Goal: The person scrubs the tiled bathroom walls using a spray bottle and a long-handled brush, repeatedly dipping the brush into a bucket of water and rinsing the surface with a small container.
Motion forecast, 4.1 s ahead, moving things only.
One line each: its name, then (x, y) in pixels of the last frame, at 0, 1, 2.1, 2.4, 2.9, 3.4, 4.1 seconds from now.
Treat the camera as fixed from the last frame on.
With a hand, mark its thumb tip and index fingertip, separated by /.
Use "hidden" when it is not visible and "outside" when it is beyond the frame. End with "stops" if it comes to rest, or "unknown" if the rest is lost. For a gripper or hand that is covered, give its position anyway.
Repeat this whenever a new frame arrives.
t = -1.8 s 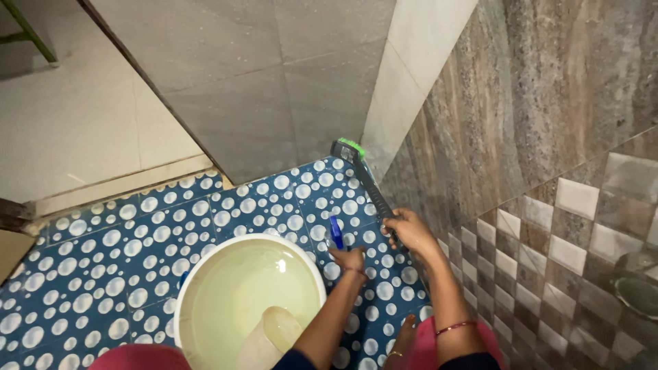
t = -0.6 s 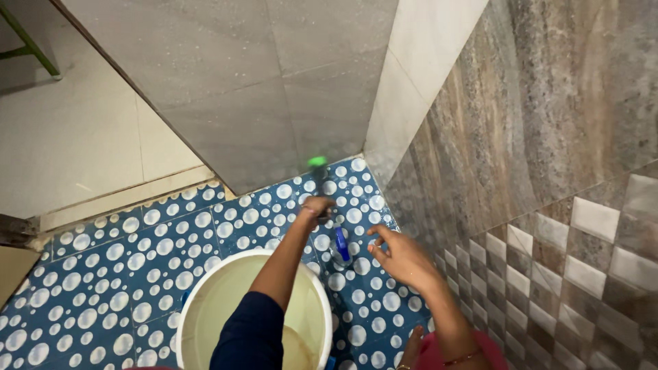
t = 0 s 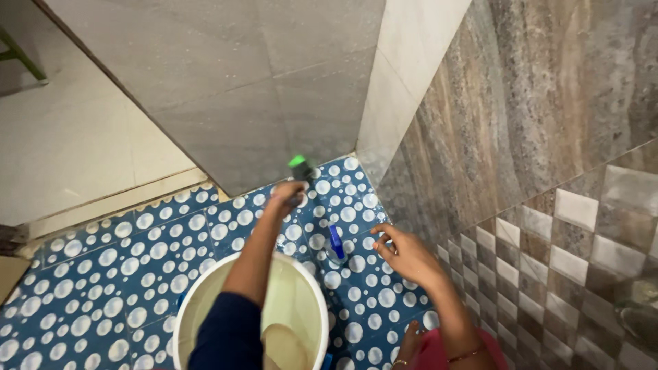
long-handled brush with green bristles: (298, 180) (315, 170) (351, 153) (315, 177) (355, 171) (350, 134) (342, 191)
left hand: (306, 182)/(303, 185) (310, 183)/(315, 176) (354, 164)/(342, 147) (308, 201)/(299, 197) (357, 188)/(350, 182) (352, 152)/(340, 124) (348, 201)/(331, 191)
right hand: (375, 246)/(373, 231) (380, 244)/(380, 232) (385, 242)/(385, 231) (385, 244)/(385, 231) (384, 244)/(386, 230) (385, 247)/(386, 234) (366, 225)/(363, 228)

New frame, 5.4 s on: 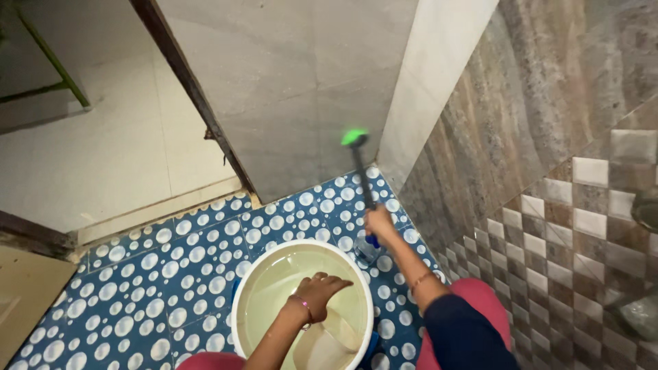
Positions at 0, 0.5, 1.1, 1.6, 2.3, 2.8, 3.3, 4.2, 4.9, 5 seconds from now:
long-handled brush with green bristles: (363, 180) (364, 174) (365, 165) (384, 159) (356, 165) (347, 163) (383, 135) (355, 171) (370, 175) (353, 194)
left hand: (317, 308)/(349, 284) (308, 320)/(342, 292) (326, 322)/(329, 308) (322, 312)/(327, 289) (321, 310)/(324, 285) (319, 306)/(322, 280) (325, 304)/(328, 279) (325, 300)/(327, 274) (312, 274)/(307, 242) (314, 274)/(309, 242)
right hand: (366, 210)/(365, 210) (367, 211)/(371, 211) (366, 217)/(375, 207) (388, 203)/(395, 197) (372, 216)/(378, 209) (355, 223)/(362, 212) (382, 192)/(388, 181) (358, 194)/(360, 197) (364, 199)/(365, 201) (353, 223)/(355, 225)

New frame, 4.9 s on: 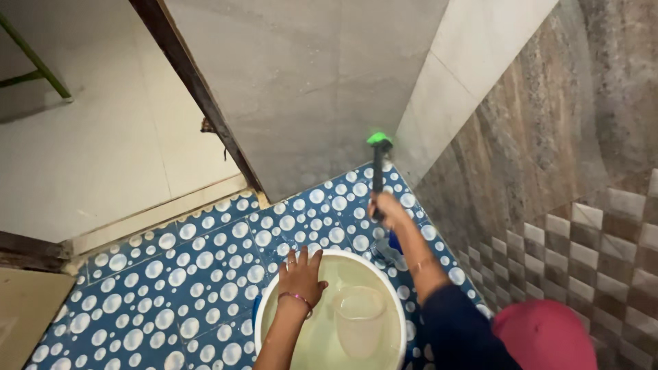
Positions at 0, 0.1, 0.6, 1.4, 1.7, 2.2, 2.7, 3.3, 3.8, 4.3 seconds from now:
long-handled brush with green bristles: (377, 175) (360, 195) (346, 197) (371, 181) (387, 171) (450, 125) (397, 168) (456, 106) (449, 53) outside
left hand: (326, 284)/(318, 250) (327, 284)/(320, 249) (341, 298)/(341, 263) (340, 303)/(342, 270) (340, 302)/(342, 269) (337, 299)/(338, 266) (337, 301)/(338, 269) (339, 296)/(340, 265) (340, 288)/(339, 258) (341, 289)/(341, 259)
right hand: (372, 200)/(373, 202) (362, 225)/(364, 227) (347, 234)/(351, 228) (366, 224)/(370, 220) (381, 195)/(381, 198) (469, 155)/(463, 160) (396, 176)/(396, 174) (475, 137)/(464, 143) (451, 150)/(471, 121) (490, 73)/(508, 43)

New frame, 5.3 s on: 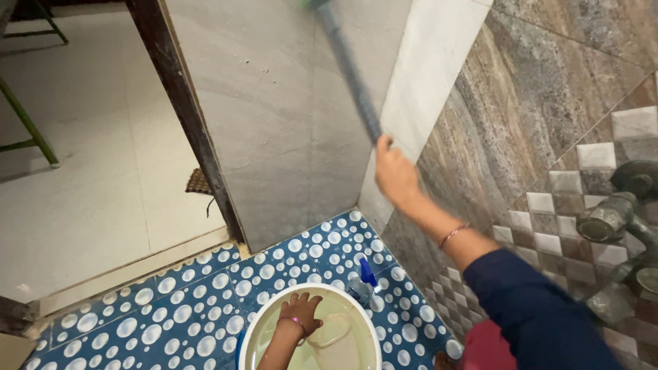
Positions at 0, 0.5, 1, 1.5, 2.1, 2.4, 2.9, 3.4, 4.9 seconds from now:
long-handled brush with green bristles: (352, 74) (343, 85) (380, 119) (338, 195) (385, 205) (399, 219) (381, 235) (421, 279) (388, 250)
translucent cream plastic mug: (334, 341) (334, 341) (334, 341) (334, 341) (351, 333) (342, 325) (321, 326) (342, 307) (334, 238)
left hand: (321, 324)/(320, 297) (322, 323)/(320, 297) (319, 326)/(316, 298) (320, 326)/(318, 297) (328, 355)/(329, 340) (328, 342)/(319, 339) (327, 346)/(323, 342) (333, 337)/(331, 337) (334, 281)/(332, 275)
right hand: (387, 157)/(392, 137) (376, 169)/(381, 149) (385, 199)/(394, 182) (381, 250)/(381, 239) (425, 261)/(428, 243) (427, 266)/(431, 254) (415, 271)/(413, 260) (437, 306)/(440, 311) (389, 270)/(387, 281)

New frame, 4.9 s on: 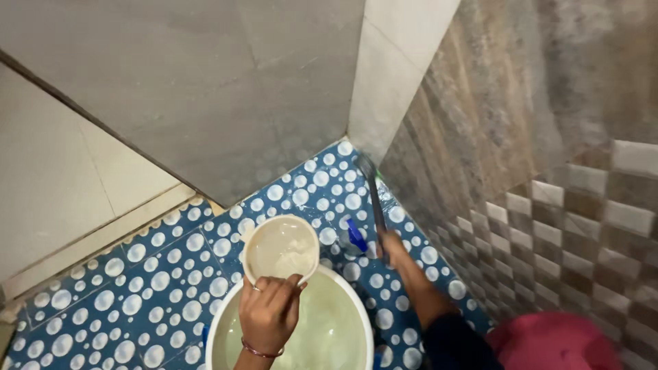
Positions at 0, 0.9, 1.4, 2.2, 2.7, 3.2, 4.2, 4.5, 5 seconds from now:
long-handled brush with green bristles: (375, 202) (370, 180) (389, 160) (307, 192) (315, 182) (348, 169) (276, 202) (289, 218) (310, 238)
translucent cream plastic mug: (281, 252) (278, 254) (273, 260) (189, 280) (187, 276) (187, 279) (156, 289) (147, 300) (161, 307)
left hand: (299, 282)/(295, 276) (299, 281)/(296, 275) (296, 289)/(293, 282) (228, 299)/(223, 294) (227, 294)/(219, 292) (227, 297)/(220, 293) (204, 298)/(196, 295) (199, 297)/(191, 296) (204, 287)/(202, 291)
right hand: (377, 225)/(375, 237) (375, 199)/(379, 212) (416, 167)/(420, 166) (340, 199)/(347, 189) (346, 185)/(357, 181) (382, 179)/(391, 174) (301, 199)/(316, 196) (322, 217)/(318, 209) (341, 239)/(341, 234)

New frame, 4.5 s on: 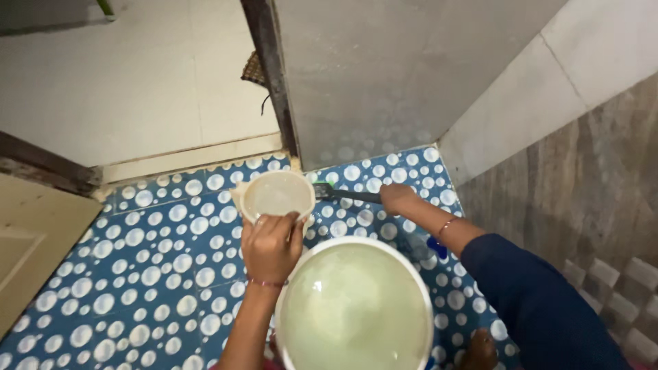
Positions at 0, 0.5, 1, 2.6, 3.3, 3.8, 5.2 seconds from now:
long-handled brush with green bristles: (358, 196) (373, 220) (389, 239) (399, 236) (403, 238) (400, 241) (397, 229)
translucent cream plastic mug: (279, 199) (273, 210) (293, 204) outside (412, 121) outside (359, 204)
left hand: (300, 220)/(295, 217) (296, 218)/(292, 221) (310, 193)/(304, 188) outside (447, 112)/(437, 107) outside (362, 223)/(362, 214)
right hand: (389, 207)/(387, 199) (403, 231)/(402, 227) (426, 259)/(426, 255) (433, 256)/(427, 247) (438, 254)/(432, 247) (434, 252)/(432, 247) (421, 256)/(429, 262)

